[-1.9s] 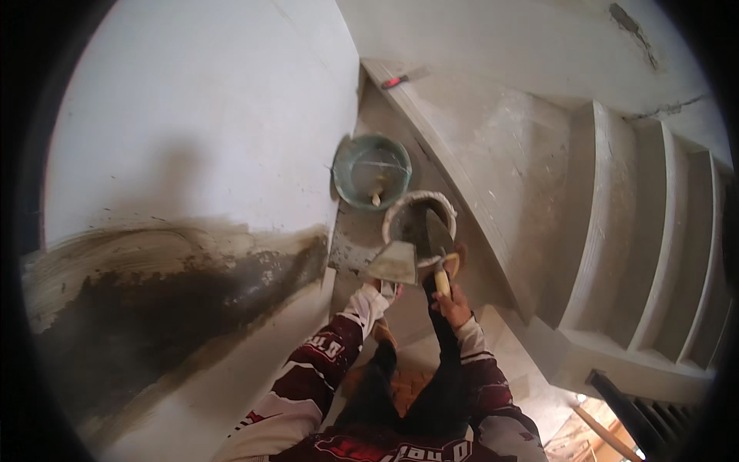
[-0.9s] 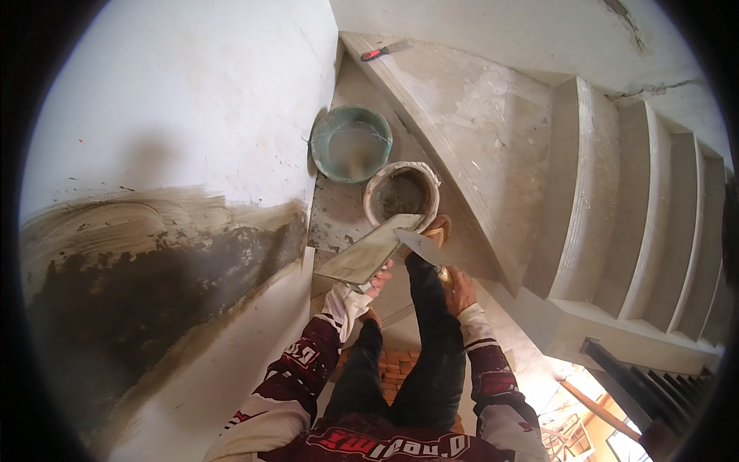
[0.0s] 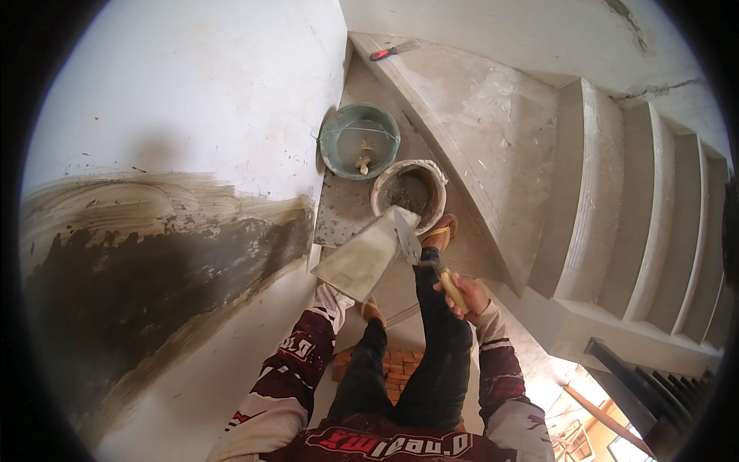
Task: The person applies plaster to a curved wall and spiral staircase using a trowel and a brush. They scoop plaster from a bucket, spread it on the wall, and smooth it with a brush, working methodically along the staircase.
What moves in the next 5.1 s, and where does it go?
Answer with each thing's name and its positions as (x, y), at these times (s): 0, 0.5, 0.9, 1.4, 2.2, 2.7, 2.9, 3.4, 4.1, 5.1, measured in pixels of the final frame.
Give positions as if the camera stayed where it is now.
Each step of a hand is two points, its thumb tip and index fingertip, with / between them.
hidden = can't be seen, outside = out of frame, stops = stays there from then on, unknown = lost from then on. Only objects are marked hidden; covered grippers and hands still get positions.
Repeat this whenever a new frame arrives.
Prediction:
pointed trowel with wooden handle: (420, 259) (447, 290) (415, 249) (415, 241) (423, 263) (441, 268) (443, 243) (430, 238) (540, 194) (584, 109)
flat rectangular plastering float: (367, 254) (367, 244) (376, 247) (371, 238) (382, 250) (406, 200) (405, 184) (412, 191) stops
left hand: (355, 283)/(358, 271) (348, 277)/(344, 269) (347, 280)/(342, 274) (346, 272)/(341, 271) (368, 245)/(369, 251) (401, 215)/(391, 202) (391, 209)/(384, 194) (354, 254)/(342, 244) (547, 161)/(540, 125) (549, 77)/(538, 62)
right hand: (456, 273)/(437, 289) (442, 320)/(454, 304) (428, 292)/(434, 270) (415, 267)/(423, 248) (418, 275)/(416, 281) (436, 295)/(431, 299) (432, 276)/(433, 275) (428, 245)/(432, 255) (533, 217)/(535, 226) (587, 127)/(585, 134)

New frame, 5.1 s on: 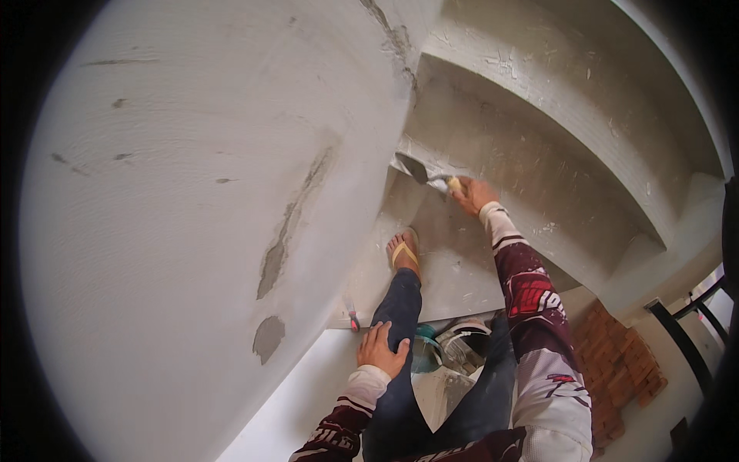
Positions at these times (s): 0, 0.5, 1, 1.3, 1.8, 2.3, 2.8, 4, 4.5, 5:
pointed trowel with wooden handle: (427, 176) (431, 171) (427, 161) (458, 140) (452, 141) (440, 130) (430, 124) (455, 121) (447, 143) (466, 134)
left hand: (404, 343)/(386, 324) (424, 350)/(407, 335) stops
right hand: (453, 192)/(459, 180) (457, 189)/(464, 175) (450, 183)/(459, 171) (473, 171)/(483, 162) (462, 172)/(473, 163) (450, 162)/(462, 152) (440, 156)/(451, 149) (459, 154)/(471, 149) (452, 181)/(468, 167) (471, 169)/(484, 156)

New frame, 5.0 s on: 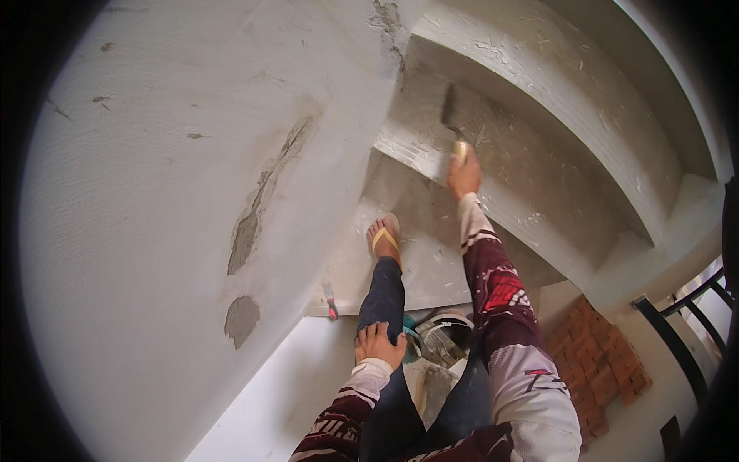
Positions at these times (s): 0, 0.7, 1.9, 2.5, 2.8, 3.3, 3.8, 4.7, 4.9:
pointed trowel with wooden handle: (450, 121) (462, 161) (403, 97) (403, 93) (411, 99) (409, 103) (406, 96) (417, 103) (418, 96)
right hand: (454, 156)/(468, 144) (471, 204)/(479, 178) (398, 137)/(420, 121) (406, 134)/(426, 113) (418, 134)/(434, 114) (419, 139)/(435, 118) (415, 137)/(430, 115) (426, 139)/(441, 117) (423, 143)/(444, 120)

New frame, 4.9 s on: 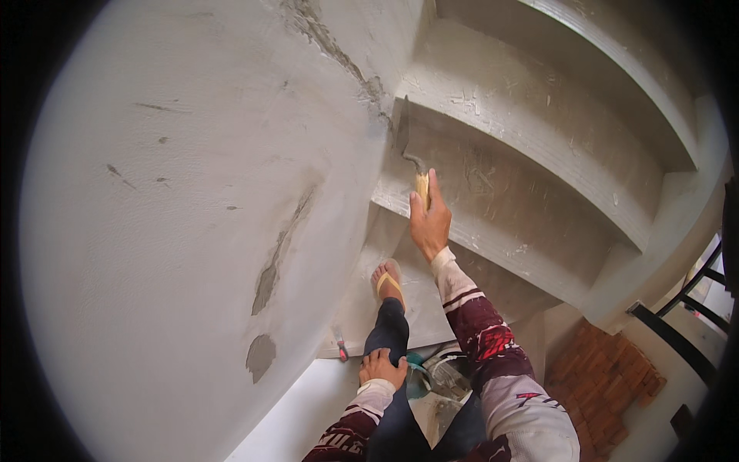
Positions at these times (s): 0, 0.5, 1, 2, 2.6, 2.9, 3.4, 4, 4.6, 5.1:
pointed trowel with wooden handle: (408, 152) (413, 107) (420, 118) (390, 148) (393, 160) (390, 158) (398, 151) (403, 152) (402, 160) (394, 172)
right hand: (415, 195)/(433, 172) (424, 143)/(444, 124) (420, 158)/(442, 140) (399, 186)/(416, 159) (394, 196)/(411, 175) (393, 194)/(412, 175) (403, 188)/(418, 170) (408, 182)/(423, 168) (405, 191)/(423, 178) (393, 205)/(413, 191)

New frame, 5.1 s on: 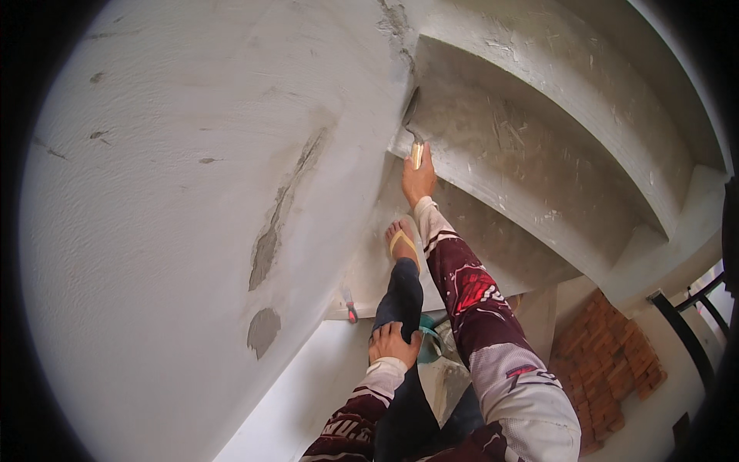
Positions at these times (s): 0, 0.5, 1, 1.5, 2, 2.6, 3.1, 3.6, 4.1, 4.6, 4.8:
pointed trowel with wooden handle: (410, 122) (390, 146) (391, 137) (393, 124) (402, 106) (416, 98) (427, 97) (423, 97) (424, 94) (410, 90) (397, 81)
right hand: (409, 160)/(431, 144) (390, 183)/(413, 163) (394, 177)/(412, 160) (392, 168)/(409, 154) (399, 149)/(415, 141) (410, 144)/(423, 130) (421, 138)/(432, 126) (419, 137)/(430, 124) (418, 131)/(426, 125) (407, 137)/(421, 121) (393, 138)/(413, 117)

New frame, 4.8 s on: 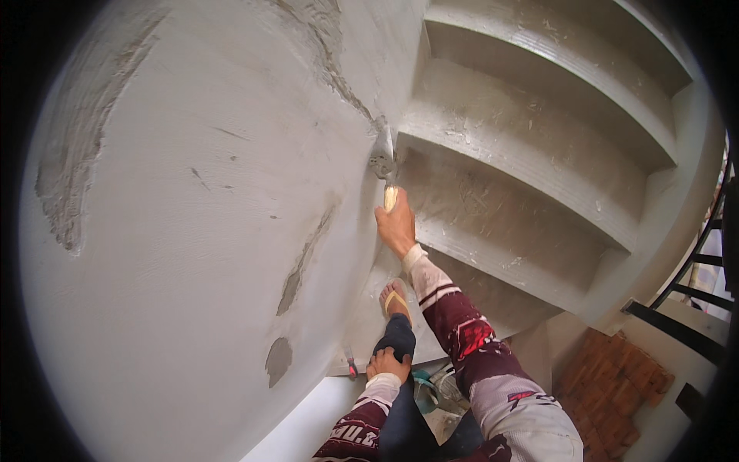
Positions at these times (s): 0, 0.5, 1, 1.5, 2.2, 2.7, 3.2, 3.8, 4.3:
pointed trowel with wooden handle: (385, 165) (390, 135) (386, 123) (371, 51) outside outside outside outside outside
left hand: (407, 357)/(391, 351) (384, 317)/(371, 305) (285, 329)/(281, 311) unknown
right hand: (382, 208)/(397, 192) (380, 174)/(393, 158) (367, 163)/(386, 150) (361, 98)/(393, 82) outside outside outside outside outside

